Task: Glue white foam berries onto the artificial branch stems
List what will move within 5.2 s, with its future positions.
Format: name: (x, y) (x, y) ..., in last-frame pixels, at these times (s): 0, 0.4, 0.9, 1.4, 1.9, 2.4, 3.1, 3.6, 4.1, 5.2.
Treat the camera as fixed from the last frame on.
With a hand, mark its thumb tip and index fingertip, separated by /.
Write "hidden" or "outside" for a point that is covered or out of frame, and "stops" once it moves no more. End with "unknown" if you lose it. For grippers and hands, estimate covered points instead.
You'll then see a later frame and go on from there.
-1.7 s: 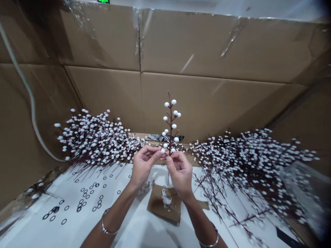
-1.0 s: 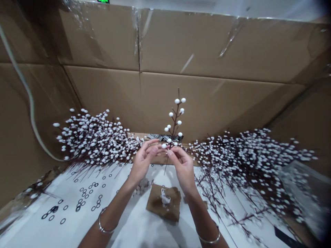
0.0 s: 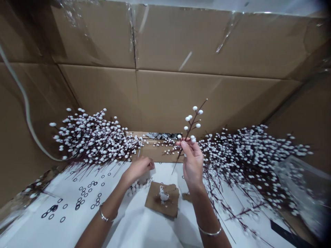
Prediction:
brown branch with white berries: (188, 134) (186, 135) (172, 139) (166, 143) (165, 144) (163, 146) (164, 146) (164, 146) (164, 147) (173, 140)
left hand: (153, 167)/(154, 170) (154, 179)/(154, 178) (156, 149)/(156, 145) (157, 149)/(157, 145) (155, 147)/(155, 143) (154, 147)/(154, 142) (156, 149)/(155, 144) (157, 150)/(155, 146) (157, 150)/(156, 147) (169, 164)/(169, 167)
right hand: (183, 142)/(184, 140) (183, 142)/(183, 142) (170, 147)/(169, 145) (163, 150)/(161, 145) (163, 151)/(161, 145) (161, 152)/(161, 147) (161, 152)/(163, 147) (162, 153)/(163, 147) (162, 153)/(163, 147) (179, 149)/(178, 136)

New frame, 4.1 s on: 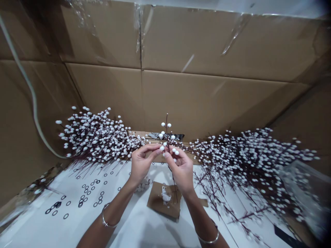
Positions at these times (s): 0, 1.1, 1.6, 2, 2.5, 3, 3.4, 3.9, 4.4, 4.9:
brown branch with white berries: (169, 147) (178, 141) (188, 149) (188, 153) (178, 159) (170, 166) (170, 166) (170, 166) (170, 166) (171, 162)
white foam berry: hidden hidden hidden hidden (155, 148) (158, 146) (160, 147) (162, 148) (163, 150) (168, 144)
left hand: (161, 151)/(160, 147) (173, 165)/(173, 168) (163, 165)/(163, 168) (153, 178)/(150, 178) (155, 149)/(156, 146) (157, 148)/(157, 142) (159, 149)/(158, 146) (161, 150)/(159, 147) (162, 152)/(160, 149) (162, 151)/(161, 141)
right hand: (166, 153)/(167, 147) (185, 150)/(183, 137) (195, 142)/(195, 142) (192, 143)/(193, 142) (178, 148)/(180, 149) (168, 156)/(171, 161) (166, 157)/(171, 162) (167, 157)/(171, 162) (168, 157)/(169, 160) (172, 153)/(173, 156)

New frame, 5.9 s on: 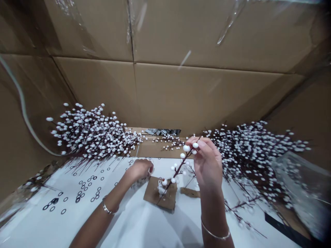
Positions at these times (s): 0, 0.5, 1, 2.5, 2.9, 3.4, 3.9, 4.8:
brown branch with white berries: (178, 169) (182, 170) (163, 183) (164, 183) (164, 183) (161, 182) (161, 181) (171, 159)
white foam berry: hidden hidden (152, 143) (155, 146) (154, 147) (154, 148) (155, 148) (195, 134)
left hand: (147, 174)/(151, 173) (150, 164)/(153, 165) (151, 145)/(151, 140) (154, 148)/(153, 144) (153, 149)/(152, 145) (154, 151)/(153, 146) (154, 152)/(153, 147) (171, 185)/(174, 155)
right hand: (197, 141)/(195, 144) (197, 141)/(196, 146) (161, 152)/(159, 162) (159, 154)/(159, 162) (158, 155)/(157, 162) (159, 154)/(156, 159) (158, 155)/(156, 160) (191, 142)/(186, 145)

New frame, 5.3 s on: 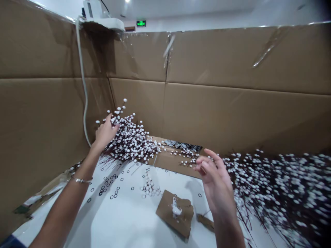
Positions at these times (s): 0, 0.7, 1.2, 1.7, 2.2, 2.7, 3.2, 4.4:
brown branch with white berries: hidden hidden hidden (227, 201) (224, 201) (224, 199) (227, 199) (159, 133)
sparse brown berry stem: hidden hidden (235, 238) (241, 244) outside outside outside (227, 231)
left hand: (120, 125)/(112, 115) (120, 121)/(117, 130) (137, 155)/(126, 137) (138, 158)/(133, 140) (145, 160)/(144, 145) (150, 163)/(149, 148) (244, 216)/(234, 194) (157, 152)/(163, 149)
right hand: (204, 161)/(207, 151) (232, 160)/(226, 162) (213, 195)/(215, 195) (238, 177)/(236, 180) (263, 177)/(260, 180) (276, 179)/(267, 177) (258, 170)/(254, 170) (191, 197)/(191, 198)

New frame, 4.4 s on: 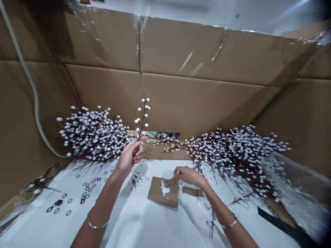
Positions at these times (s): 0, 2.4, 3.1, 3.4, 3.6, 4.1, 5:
brown branch with white berries: (142, 124) (179, 190) (145, 112) (149, 113) (152, 114) (154, 114) (169, 122)
cardboard glue applicator strip: (169, 183) (171, 153) (164, 123) (157, 124) (155, 126) (154, 126) (171, 115)
left hand: (142, 141)/(147, 139) (162, 221)/(171, 230) (144, 136)/(147, 134) (149, 138)/(150, 139) (151, 138)/(152, 140) (152, 138)/(153, 141) (159, 146)/(157, 148)
right hand: (176, 175)/(176, 176) (179, 158)/(180, 160) (175, 139)/(176, 142) (170, 140)/(171, 143) (167, 140)/(168, 143) (167, 141)/(168, 143) (187, 136)/(189, 139)

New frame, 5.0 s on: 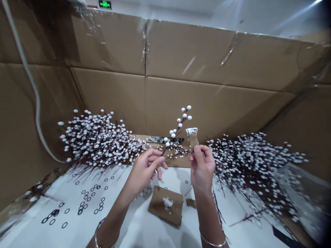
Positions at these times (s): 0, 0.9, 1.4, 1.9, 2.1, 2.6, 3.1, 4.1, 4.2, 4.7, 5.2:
brown branch with white berries: (176, 131) (177, 132) (178, 136) (181, 139) (182, 139) (183, 141) (185, 143) (185, 144) (185, 143) (185, 143) (181, 142)
cardboard glue applicator strip: (193, 138) (191, 138) (206, 136) (207, 136) (206, 136) (218, 136) stops
left hand: (165, 157)/(163, 159) (164, 157)/(162, 159) (162, 156)/(163, 159) (163, 159)/(166, 161) (164, 159)/(166, 162) (161, 159)/(164, 162) (162, 162)/(166, 165) (163, 162)/(166, 165) (163, 162)/(166, 165) (162, 162)/(166, 165) (159, 159)/(162, 162)
right hand: (196, 147)/(197, 149) (196, 148)/(197, 149) (209, 146)/(210, 149) (210, 145)/(211, 148) (209, 145)/(210, 148) (220, 146)/(221, 150) (220, 145)/(222, 150) stops

